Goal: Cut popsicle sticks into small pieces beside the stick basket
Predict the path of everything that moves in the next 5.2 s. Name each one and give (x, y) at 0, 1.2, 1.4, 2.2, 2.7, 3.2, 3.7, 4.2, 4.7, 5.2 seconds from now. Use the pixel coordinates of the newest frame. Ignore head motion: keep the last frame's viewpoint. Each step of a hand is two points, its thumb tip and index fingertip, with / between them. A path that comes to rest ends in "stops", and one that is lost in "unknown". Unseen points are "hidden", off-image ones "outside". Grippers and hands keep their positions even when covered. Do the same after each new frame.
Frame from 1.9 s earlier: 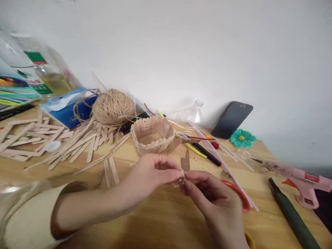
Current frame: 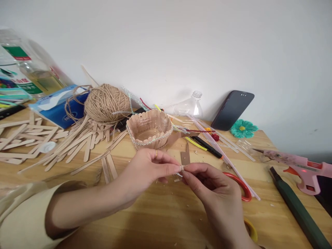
small wooden popsicle stick piece: (182, 169) (179, 173) (179, 171) (178, 169) (181, 169) (180, 174) (181, 174) (182, 177) (180, 178) (182, 180)
left hand: (184, 166)/(182, 170) (180, 171)/(179, 172) (179, 170)/(177, 171) (177, 167)/(179, 172) (180, 162)/(179, 169) (180, 174)/(178, 175) (180, 171)/(181, 169) (183, 176)/(188, 178) (182, 175)/(189, 178) (182, 178)/(192, 179)
right hand: (181, 172)/(184, 170) (178, 175)/(180, 174) (179, 174)/(181, 173) (178, 173)/(176, 173) (180, 172)/(178, 175) (176, 177)/(177, 183) (178, 177)/(178, 183) (179, 178)/(180, 184) (182, 176)/(180, 182) (184, 179)/(182, 183)

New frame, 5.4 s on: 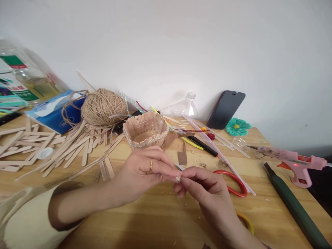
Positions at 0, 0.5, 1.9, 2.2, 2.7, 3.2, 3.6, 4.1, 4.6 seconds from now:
small wooden popsicle stick piece: (178, 179) (178, 179) (177, 176) (177, 176) (177, 177) (169, 167) (167, 162) stops
scissors with red and yellow handles: (223, 186) (223, 186) (223, 186) (223, 186) (223, 186) (223, 186) (211, 192) (213, 203) (183, 206)
left hand: (177, 176)/(188, 179) (177, 176)/(189, 178) (178, 176)/(177, 175) (179, 176)/(179, 178) (177, 176)/(177, 179) (173, 163)/(170, 167) (169, 157)/(167, 160) stops
right hand: (178, 177)/(176, 181) (175, 180)/(178, 185) (175, 178)/(175, 186) (175, 178)/(174, 186) (172, 181)/(173, 187) (221, 194)/(218, 175) (216, 203)/(218, 183) (215, 244)/(197, 202) (192, 227)/(179, 200)

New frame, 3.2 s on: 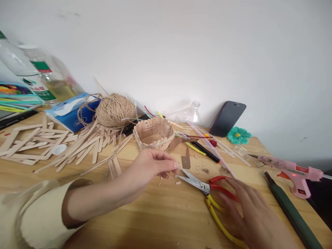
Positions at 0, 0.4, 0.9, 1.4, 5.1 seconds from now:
small wooden popsicle stick piece: (177, 168) (176, 163) (178, 162) (176, 161) (173, 160)
scissors with red and yellow handles: (213, 194) (213, 195) (219, 199) (196, 199) hidden
left hand: (181, 165)/(178, 168) (177, 159)/(176, 162) (179, 160)/(175, 163) (177, 158)/(175, 162) (175, 158)/(174, 161)
right hand: (222, 199)/(220, 181) (217, 208)/(220, 188) (219, 240)/(201, 204) (199, 223)/(184, 201) unknown

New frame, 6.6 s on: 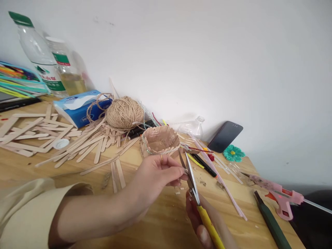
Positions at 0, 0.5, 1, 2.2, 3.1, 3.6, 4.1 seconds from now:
small wooden popsicle stick piece: (186, 172) (187, 172) (187, 173) (191, 184) (193, 183) (195, 190) (192, 189)
scissors with red and yellow handles: (199, 205) (200, 205) hidden (200, 195) (199, 201) stops
left hand: (186, 170)/(184, 174) (188, 170)/(186, 174) (189, 170)/(188, 175) (192, 180)/(190, 183) (192, 179)/(193, 177) (196, 191)/(199, 189) (193, 188)/(198, 187)
right hand: (190, 225)/(181, 195) (194, 221)/(185, 214) unknown

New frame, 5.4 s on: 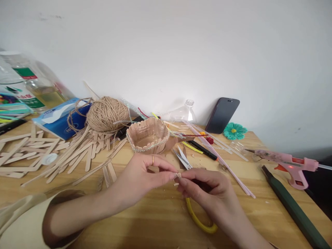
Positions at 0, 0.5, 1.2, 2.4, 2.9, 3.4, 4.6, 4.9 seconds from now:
small wooden popsicle stick piece: (178, 175) (177, 178) (177, 177) (150, 157) (152, 157) (148, 159) stops
popsicle stick basket with twine trim: (148, 136) (148, 136) (148, 136) hidden (151, 147) hidden hidden (156, 159)
right hand: (176, 180)/(174, 189) (173, 181)/(167, 186) (172, 184)/(170, 189) (153, 160)/(151, 173) (155, 162)/(156, 179) (159, 162)/(160, 181) (163, 158)/(154, 161) (159, 161)/(151, 159)

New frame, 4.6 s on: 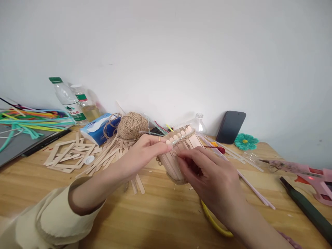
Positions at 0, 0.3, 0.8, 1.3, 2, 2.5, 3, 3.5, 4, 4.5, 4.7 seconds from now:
small wooden popsicle stick piece: (174, 153) (174, 154) (174, 154) (174, 153) (177, 152) (197, 155) (200, 154) (199, 156) hidden hidden hidden
popsicle stick basket with twine trim: hidden (180, 155) (180, 155) (180, 155) (177, 155) (175, 154) (173, 148) (167, 137) (173, 142) (178, 148) (177, 149)
right hand: (185, 155)/(177, 159) (183, 157)/(176, 156) (182, 157)/(176, 155) (182, 157)/(175, 154) (182, 155)/(178, 156) (200, 157)/(197, 158) (201, 156)/(199, 158) (203, 158)/(200, 161) (227, 133)/(238, 128) (180, 155)/(174, 155) (177, 154)/(172, 153)

